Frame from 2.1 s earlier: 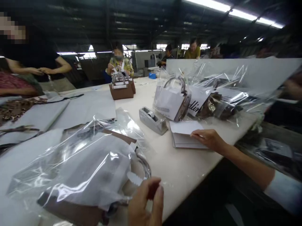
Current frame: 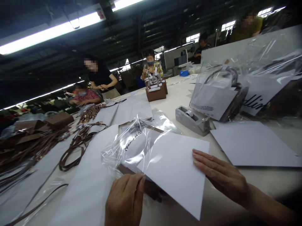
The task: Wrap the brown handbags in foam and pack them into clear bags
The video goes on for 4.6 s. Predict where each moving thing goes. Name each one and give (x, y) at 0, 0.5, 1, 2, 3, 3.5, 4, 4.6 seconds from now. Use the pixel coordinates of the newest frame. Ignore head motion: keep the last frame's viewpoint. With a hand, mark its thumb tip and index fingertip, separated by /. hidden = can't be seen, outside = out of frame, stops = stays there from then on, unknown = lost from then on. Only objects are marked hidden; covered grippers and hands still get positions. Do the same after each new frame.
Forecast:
foam-wrapped brown handbag in clear bag: (139, 157) (147, 161) (146, 156) (144, 147) (145, 149) (143, 149) (144, 148) (141, 149)
white cardboard sheet: (176, 169) (145, 153) (140, 151) hidden hidden hidden hidden hidden
white cardboard sheet with tan back: (252, 143) (252, 143) (247, 132) (237, 190) (181, 164) (170, 160) (158, 163) (152, 163)
left hand: (143, 182)/(145, 177) (159, 180)/(158, 171) unknown
right hand: (203, 174)/(194, 167) (174, 164)/(167, 158) (263, 152)/(250, 146) (255, 219)/(237, 210) (192, 153)/(192, 153) (179, 150)/(178, 149) (163, 150)/(162, 151) (161, 151)/(156, 162)

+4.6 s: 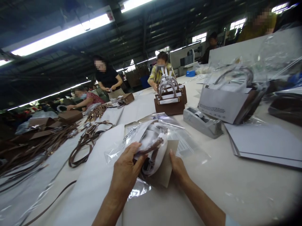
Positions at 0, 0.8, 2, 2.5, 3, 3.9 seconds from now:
foam-wrapped brown handbag in clear bag: (150, 149) (143, 150) outside (202, 161) (214, 173) (223, 182)
white cardboard sheet with tan back: (164, 164) hidden (263, 225) (255, 204) (259, 210) hidden
left hand: (145, 155)/(142, 144) (110, 106)/(108, 108) (134, 126)/(143, 124) (180, 205)/(176, 191) outside/(166, 212) (161, 124)/(153, 120)
right hand: (171, 152)/(166, 163) (145, 102)/(156, 114) (195, 167)/(211, 149) unknown

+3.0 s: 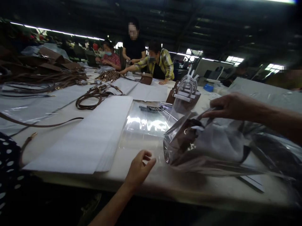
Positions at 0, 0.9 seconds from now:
foam-wrapped brown handbag in clear bag: (203, 144) (211, 144)
left hand: (159, 165)/(155, 158) (187, 101)/(175, 100)
right hand: (201, 120)/(214, 118) (281, 172)/(255, 144)

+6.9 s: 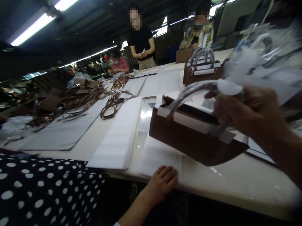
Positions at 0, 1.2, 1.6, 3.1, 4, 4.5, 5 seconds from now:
brown handbag: hidden (167, 145) (159, 135) (168, 150) (161, 149) (162, 140) (172, 145)
white foam sheet: (160, 154) hidden (158, 103) (174, 114) (161, 155) (160, 113) (167, 150)
left hand: (175, 184)/(177, 182) (157, 149)/(160, 138) (131, 137)/(120, 125) (151, 137)/(147, 127) unknown

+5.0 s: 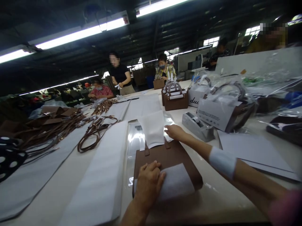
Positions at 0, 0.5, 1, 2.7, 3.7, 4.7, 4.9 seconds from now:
white foam sheet: (163, 176) (159, 178) (163, 158) (160, 163) (157, 163) (156, 164) (158, 163)
left hand: (162, 173)/(162, 176) (164, 117)/(157, 112) (179, 174)/(181, 164) (179, 188)/(181, 177) (178, 186)/(182, 180) (172, 206)/(176, 204) (142, 154)/(150, 146)
right hand: (167, 132)/(166, 131) (182, 196)/(172, 178) (181, 194)/(181, 183) (211, 135)/(215, 138) (183, 181)/(186, 176) (154, 171)/(155, 148) (156, 165)/(154, 148)

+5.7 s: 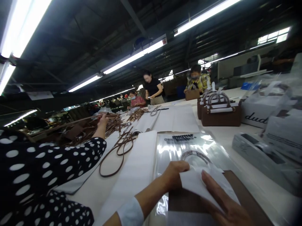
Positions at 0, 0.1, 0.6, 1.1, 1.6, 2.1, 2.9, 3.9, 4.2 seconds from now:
brown handbag: (210, 201) (210, 201) (210, 201) (210, 201) (210, 201) outside outside outside (216, 225)
white foam sheet: (205, 188) (206, 193) (211, 214) (212, 219) (217, 222) (212, 223) (216, 224) outside (214, 222)
left hand: (193, 179)/(189, 179) (192, 186)/(192, 181) outside outside/(189, 224) (180, 221)/(186, 215) outside outside outside outside
right hand: (203, 198)/(202, 172) (199, 196)/(193, 172) (196, 208)/(181, 189) outside/(189, 219) outside outside outside outside outside

